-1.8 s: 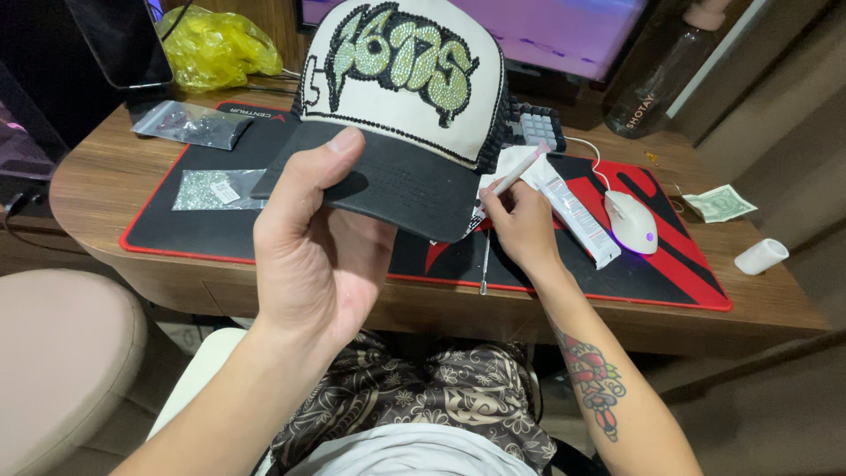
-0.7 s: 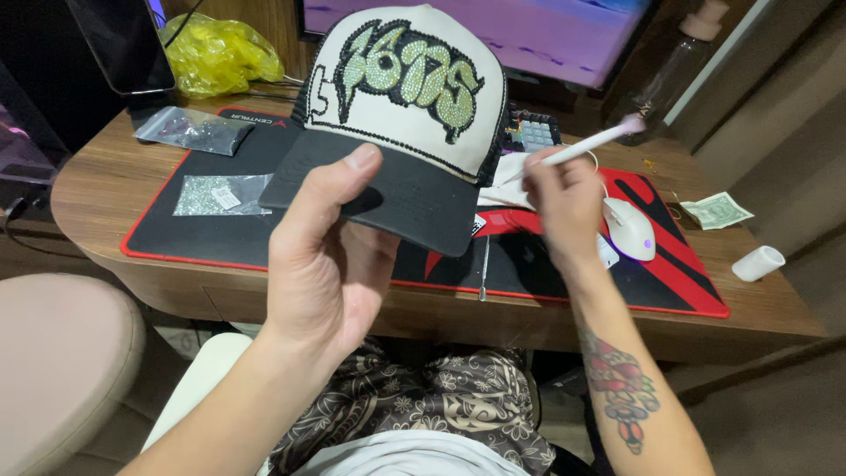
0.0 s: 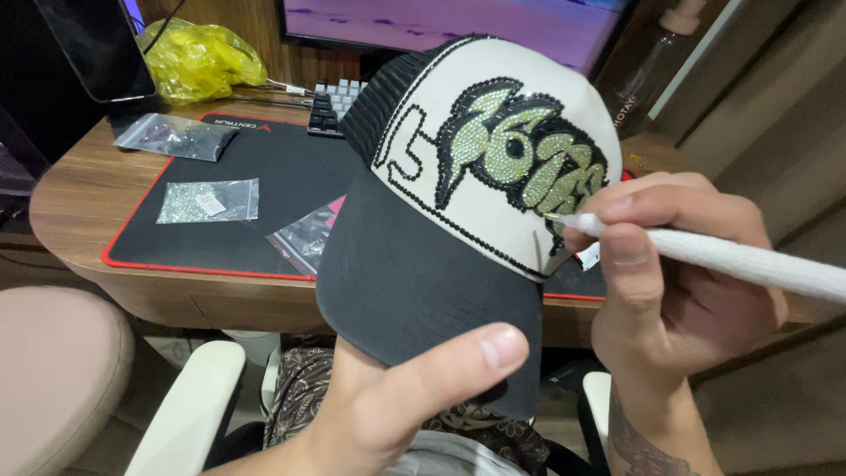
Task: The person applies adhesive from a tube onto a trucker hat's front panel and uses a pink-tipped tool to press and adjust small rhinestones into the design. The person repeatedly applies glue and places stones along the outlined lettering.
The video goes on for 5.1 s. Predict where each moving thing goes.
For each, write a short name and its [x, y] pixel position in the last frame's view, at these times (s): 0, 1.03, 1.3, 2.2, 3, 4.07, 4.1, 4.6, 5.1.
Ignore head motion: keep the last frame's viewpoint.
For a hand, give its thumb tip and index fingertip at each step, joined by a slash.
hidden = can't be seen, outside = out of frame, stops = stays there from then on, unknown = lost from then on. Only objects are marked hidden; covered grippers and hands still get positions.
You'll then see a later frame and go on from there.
black and white rhinestone trucker hat: [463, 212] [458, 211] [457, 213] [350, 133] [357, 146] [357, 142] [356, 141] [393, 163] [452, 219]
white pink-tipped rhinestone pen: [727, 258] [722, 269] [721, 269] [588, 144] [495, 182] [501, 178] [507, 174] [690, 161] [716, 280]
left hand: [521, 345]/[547, 211] [525, 379]/[496, 202] [524, 373]/[506, 203] [314, 174]/[314, 122] [341, 184]/[329, 151] [338, 184]/[331, 145] [338, 184]/[330, 146] [392, 218]/[373, 168] [469, 316]/[481, 218]
right hand: [624, 221]/[632, 218] [609, 230]/[613, 228] [603, 225]/[607, 229] [525, 150]/[524, 153] [472, 212]/[471, 224] [470, 204]/[468, 209] [471, 199]/[470, 200] [617, 164]/[617, 171] [614, 240]/[624, 229]

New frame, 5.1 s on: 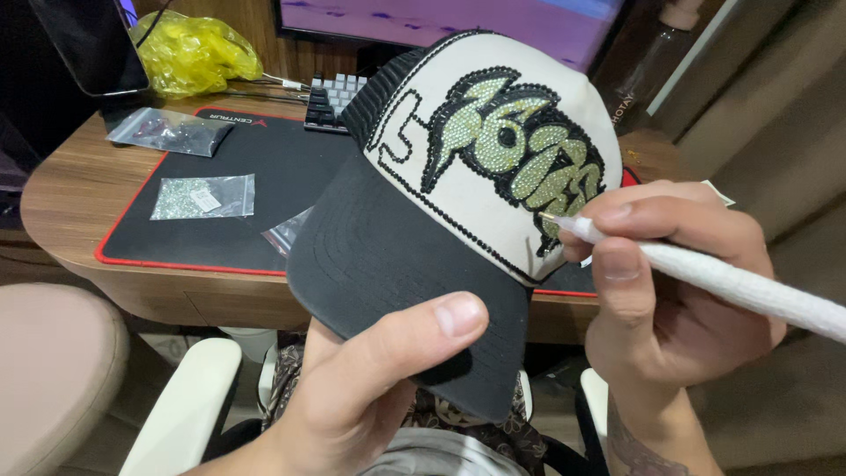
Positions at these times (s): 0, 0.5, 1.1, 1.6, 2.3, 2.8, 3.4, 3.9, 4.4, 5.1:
black and white rhinestone trucker hat: [452, 214] [448, 209] [447, 208] [446, 210] [451, 212] [404, 163] [328, 126] [343, 132] [358, 137] [420, 186]
white pink-tipped rhinestone pen: [720, 278] [712, 283] [710, 283] [707, 286] [723, 262] [659, 145] [489, 177] [481, 181] [595, 137] [648, 195]
left hand: [469, 314]/[481, 214] [488, 332]/[505, 201] [489, 332]/[502, 198] [488, 333]/[494, 193] [466, 304]/[469, 214] [349, 162]/[392, 152] [269, 135]/[297, 121] [296, 146]/[314, 155] [347, 173]/[354, 153] [446, 256]/[437, 191]
right hand: [617, 236]/[626, 225] [594, 234]/[599, 224] [593, 232]/[597, 222] [589, 230]/[589, 222] [622, 222]/[630, 218] [598, 129]/[598, 135] [454, 199]/[454, 205] [450, 205]/[454, 217] [544, 143]/[542, 146] [550, 178]/[546, 180]

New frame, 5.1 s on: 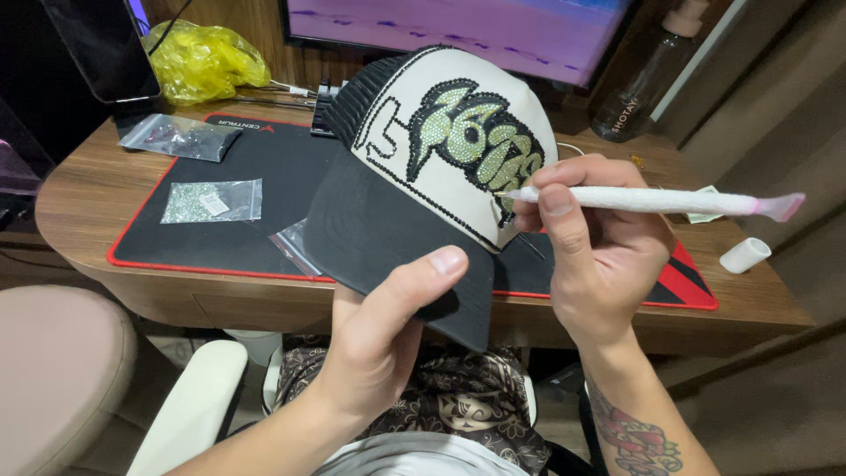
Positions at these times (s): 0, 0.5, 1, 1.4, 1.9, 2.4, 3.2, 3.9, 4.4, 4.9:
black and white rhinestone trucker hat: [426, 192] [426, 190] [426, 191] [428, 191] [435, 194] [346, 128] [346, 136] [352, 138] [351, 138] [419, 187]
white pink-tipped rhinestone pen: [650, 201] [652, 204] [647, 207] [657, 200] [682, 195] [533, 163] [482, 179] [480, 180] [496, 176] [670, 223]
left hand: [451, 260]/[443, 197] [456, 268]/[447, 200] [459, 266]/[457, 196] [455, 262]/[452, 200] [408, 224]/[425, 245] [273, 139]/[311, 101] [278, 138]/[316, 104] [290, 143]/[323, 124] [295, 147]/[321, 136] [401, 217]/[429, 235]
right hand: [553, 184]/[550, 186] [552, 187]/[550, 187] [546, 188]/[544, 188] [561, 183]/[556, 184] [586, 182]/[581, 185] [487, 174]/[486, 177] [460, 203]/[456, 205] [459, 208]/[459, 212] [472, 194]/[469, 195] [555, 202]/[541, 185]

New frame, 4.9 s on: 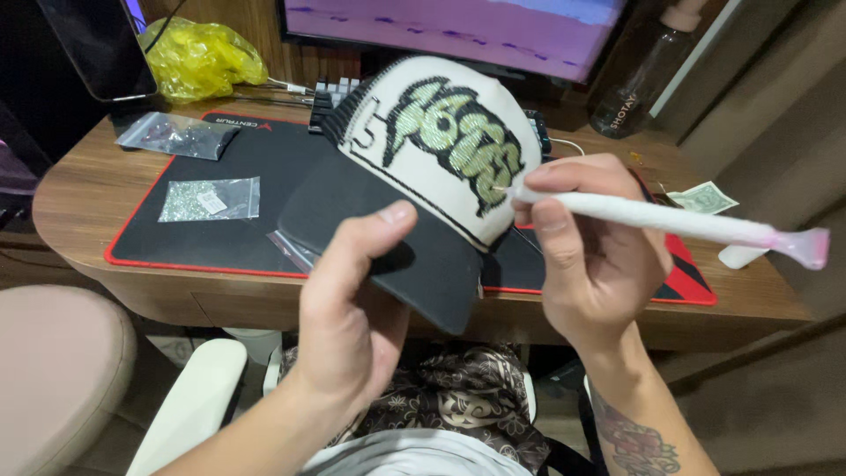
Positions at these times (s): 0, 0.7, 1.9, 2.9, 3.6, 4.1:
black and white rhinestone trucker hat: [416, 185] [421, 202] [422, 202] [343, 130] [300, 108] [300, 115]
white pink-tipped rhinestone pen: [668, 219] [659, 227] [666, 212] [547, 191] [525, 173] [486, 200]
left hand: [399, 215]/[427, 233] [425, 249]/[418, 252] [425, 245]/[420, 255] [432, 199]/[398, 155] [247, 101]/[279, 66] [245, 105]/[275, 66]
right hand: [552, 200]/[539, 182] [542, 205]/[534, 198] [552, 198]/[540, 190] [487, 165]/[481, 152] [491, 180]/[487, 181] [517, 177]/[498, 163]

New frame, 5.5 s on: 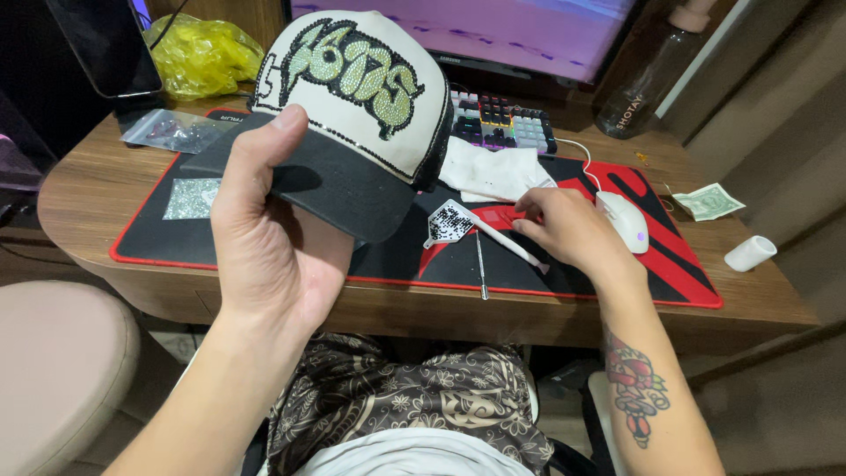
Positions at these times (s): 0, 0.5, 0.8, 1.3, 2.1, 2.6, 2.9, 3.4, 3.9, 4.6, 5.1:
black and white rhinestone trucker hat: [333, 126] [332, 124] [333, 125] [336, 127] [377, 141] [411, 168] [422, 176] [466, 221] [471, 234] [464, 233] [464, 234]
B-7000 glue tube: [547, 186] [545, 189] [544, 191] [543, 194] [628, 107] [682, 137] [752, 164] [817, 218] [775, 325] [747, 357] [746, 358]
black tweezers: [525, 218] [514, 207] [516, 196] hidden hidden hidden hidden hidden hidden hidden hidden
left hand: [294, 115]/[326, 82] [291, 113]/[321, 79] [289, 116]/[321, 78] [296, 117]/[327, 82] [339, 152]/[365, 128] [384, 189]/[394, 150] [403, 202]/[416, 173] [443, 270]/[455, 197] [494, 350]/[539, 227] [498, 367]/[540, 225] [506, 373]/[539, 224]
right hand: [516, 225]/[521, 217] [518, 213]/[516, 208] [521, 203]/[517, 201] [539, 207]/[550, 195] [612, 137]/[601, 117] [694, 200]/[744, 37] [708, 236]/outside outside/[783, 125] [688, 297]/[722, 240] [609, 305]/[658, 252] [606, 304]/[657, 248]

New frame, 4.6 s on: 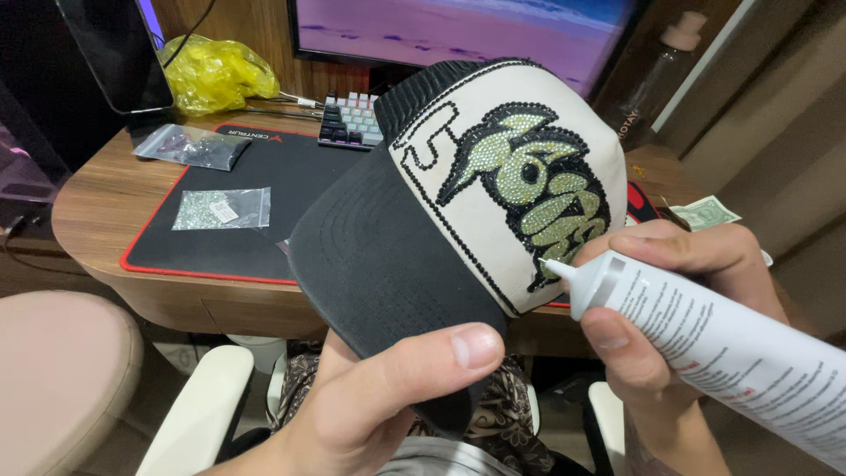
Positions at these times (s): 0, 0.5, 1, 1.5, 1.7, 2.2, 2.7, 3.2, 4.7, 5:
left hand: [486, 351]/[527, 226] [493, 355]/[525, 225] [490, 355]/[524, 223] [492, 356]/[520, 217] [491, 359]/[518, 221] [493, 355]/[518, 213] [495, 360]/[513, 213] [489, 357]/[510, 219] [490, 360]/[509, 214] [491, 362]/[510, 210]

